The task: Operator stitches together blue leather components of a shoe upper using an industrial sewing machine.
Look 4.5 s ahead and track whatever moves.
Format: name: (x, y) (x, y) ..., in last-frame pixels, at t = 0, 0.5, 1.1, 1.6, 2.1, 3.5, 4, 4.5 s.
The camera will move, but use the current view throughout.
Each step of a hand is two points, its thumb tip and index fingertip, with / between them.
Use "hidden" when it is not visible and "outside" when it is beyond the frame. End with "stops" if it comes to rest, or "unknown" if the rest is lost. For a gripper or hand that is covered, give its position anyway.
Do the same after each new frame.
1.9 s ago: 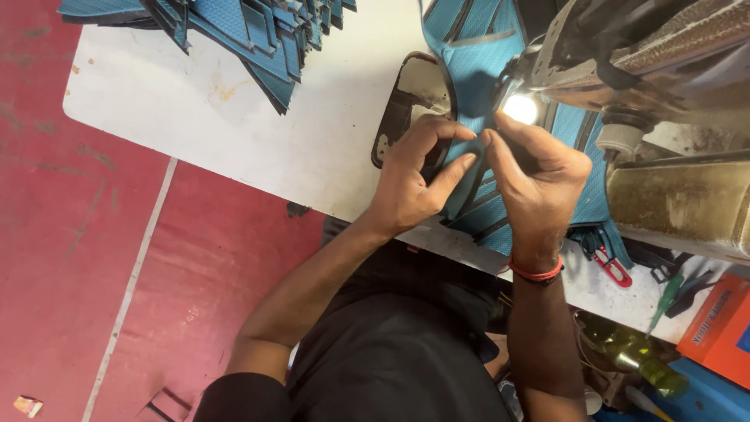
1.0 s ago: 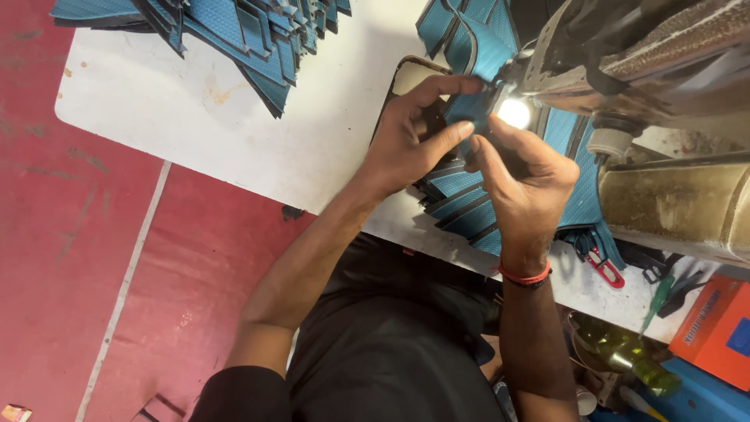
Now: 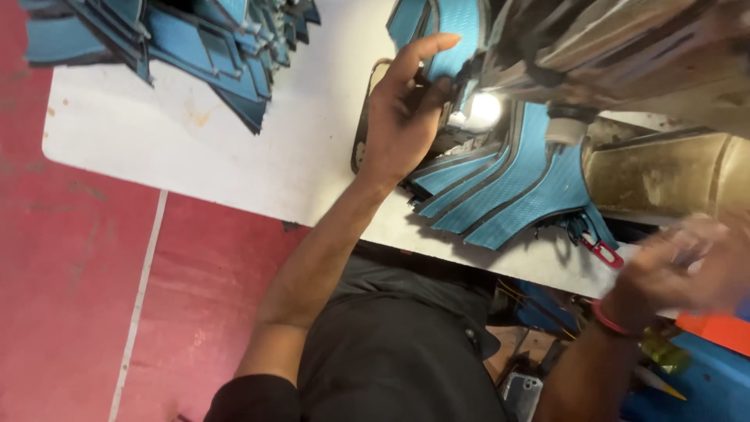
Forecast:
blue leather shoe upper piece: (457, 29) (441, 25) stops
blue leather shoe upper piece: (548, 193) (550, 191) (569, 186) (557, 191) (568, 189) (410, 184) (412, 188) (403, 181)
left hand: (447, 88)/(451, 45) (427, 127)/(427, 95) (444, 164)/(452, 141) (488, 218)/(520, 191) (494, 213)/(519, 186) (439, 145)/(425, 92) (439, 125)/(432, 75) (436, 102)/(428, 48)
right hand: (682, 215)/(692, 206) (572, 143)/(623, 107) (581, 161)/(669, 122) (565, 148)/(620, 117) (578, 158)/(651, 123) (453, 191)/(461, 166) unknown

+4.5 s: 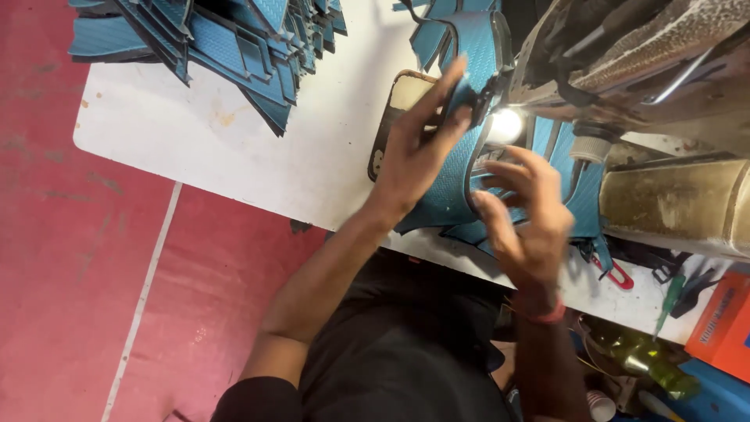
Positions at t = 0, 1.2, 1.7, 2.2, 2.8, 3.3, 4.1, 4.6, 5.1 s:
blue leather shoe upper piece: (450, 188) (444, 175) (440, 170) (447, 138) (446, 85) (446, 70) (417, 92) (448, 107) (443, 107)
left hand: (476, 115)/(469, 63) (453, 208)/(422, 142) (453, 199)/(445, 166) (445, 157)/(440, 136) (457, 129)/(467, 97) (457, 112)/(464, 79) (461, 132)/(450, 110) (463, 132)/(467, 100) (460, 128)/(461, 102)
right hand: (495, 184)/(519, 155) (466, 158)/(478, 130) (468, 158)/(476, 135) (456, 171)/(468, 136) (463, 164)/(462, 133) (474, 155)/(467, 128) (699, 263)/(705, 270) (706, 268)/(721, 275) unknown

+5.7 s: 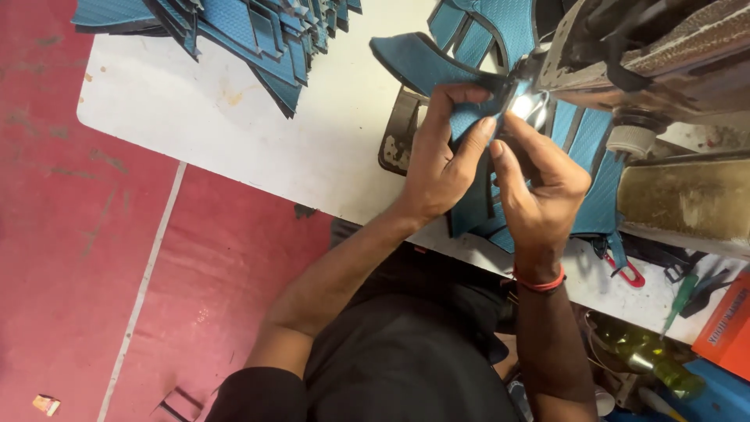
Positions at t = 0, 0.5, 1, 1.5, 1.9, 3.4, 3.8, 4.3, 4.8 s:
blue leather shoe upper piece: (466, 108) (474, 93) (494, 74) (497, 48) (462, 38) (545, 108) (452, 180) (450, 186) (462, 177)
left hand: (487, 122)/(477, 98) (474, 160)/(470, 120) (463, 157)/(471, 113) (473, 116)/(503, 74) (485, 113)/(488, 68) (517, 37)/(520, 1) (476, 148)/(474, 103) (462, 153)/(458, 99) (462, 146)/(463, 99)
right hand: (496, 145)/(510, 113) (492, 138)/(504, 112) (496, 135)/(505, 113) (488, 138)/(499, 113) (562, 161)/(577, 135) (704, 198)/(711, 185) (503, 157)/(520, 119) (488, 142)/(502, 116) (484, 141)/(500, 116)

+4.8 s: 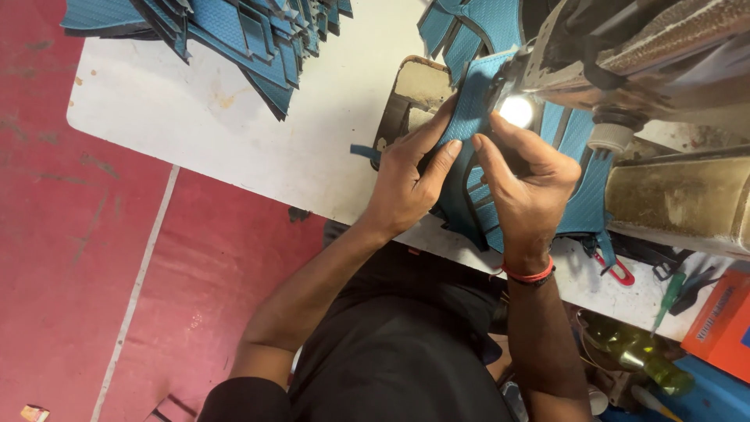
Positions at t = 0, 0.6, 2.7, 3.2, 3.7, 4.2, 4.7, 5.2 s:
blue leather shoe upper piece: (457, 176) (463, 159) (495, 35) (509, 35) (499, 32) stops
blue leather shoe upper piece: (586, 206) (586, 206) (586, 206) (586, 206) (617, 223) (478, 220) (428, 272) (454, 203)
blue leather shoe upper piece: hidden hidden hidden hidden (572, 189) (572, 189) (514, 192) (496, 210)
left hand: (456, 144)/(457, 97) (463, 126)/(456, 83) (489, 97)/(497, 61) (494, 93)/(502, 47) (461, 144)/(456, 106) (472, 179)/(477, 145) (427, 180)/(433, 151) (472, 155)/(472, 112)

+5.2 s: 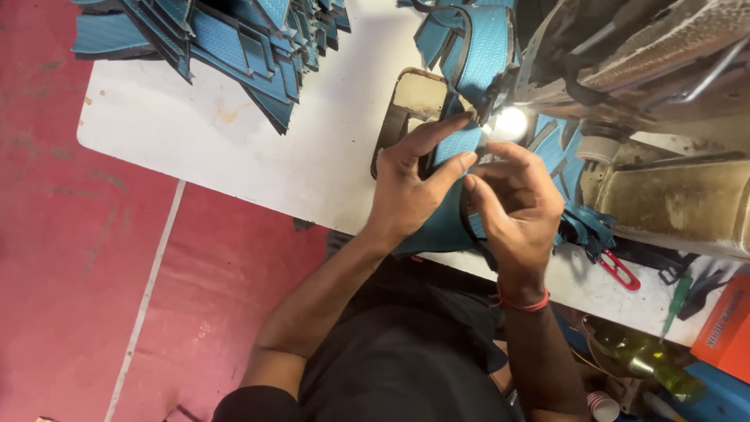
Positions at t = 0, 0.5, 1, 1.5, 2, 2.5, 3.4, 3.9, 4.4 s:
blue leather shoe upper piece: (483, 47) (483, 47) (483, 47) (480, 23) (484, 21) (465, 35) (465, 35) (465, 35) hidden
blue leather shoe upper piece: (450, 205) (452, 197) (455, 199) (449, 188) (449, 182) (452, 170) (461, 145) (451, 98) (460, 64)
blue leather shoe upper piece: (493, 208) (466, 233) stops
left hand: (467, 159)/(466, 118) (476, 143)/(471, 98) (480, 140)/(479, 96) (502, 59)/(505, 27) (451, 10)/(449, 1) (460, 200)/(431, 140) (453, 174)/(444, 153) (461, 131)/(460, 103) (464, 111)/(471, 77)
right hand: (469, 179)/(490, 146) (667, 241)/(698, 231) unknown

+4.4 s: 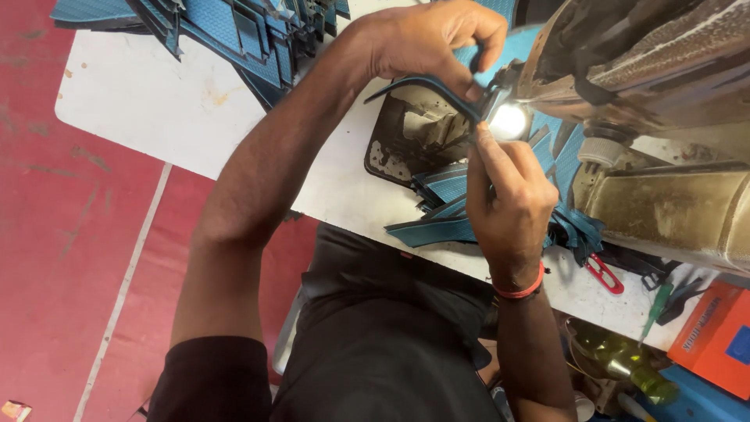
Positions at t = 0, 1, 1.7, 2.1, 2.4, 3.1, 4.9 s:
blue leather shoe upper piece: (475, 61) (437, 75) (460, 115) (464, 99) (463, 119) (471, 104) (467, 50)
left hand: (474, 110)/(484, 76) (472, 120)/(468, 97) (472, 134)/(480, 104) (482, 118)/(487, 94) (482, 132)/(478, 107) (470, 169)/(467, 128) (487, 108)/(486, 59)
right hand: (478, 151)/(480, 125) (730, 319)/(719, 308) (717, 296)/(731, 298) (680, 258)/(680, 233) (499, 164)/(513, 136) (487, 150)/(498, 126) (718, 255)/(739, 231)

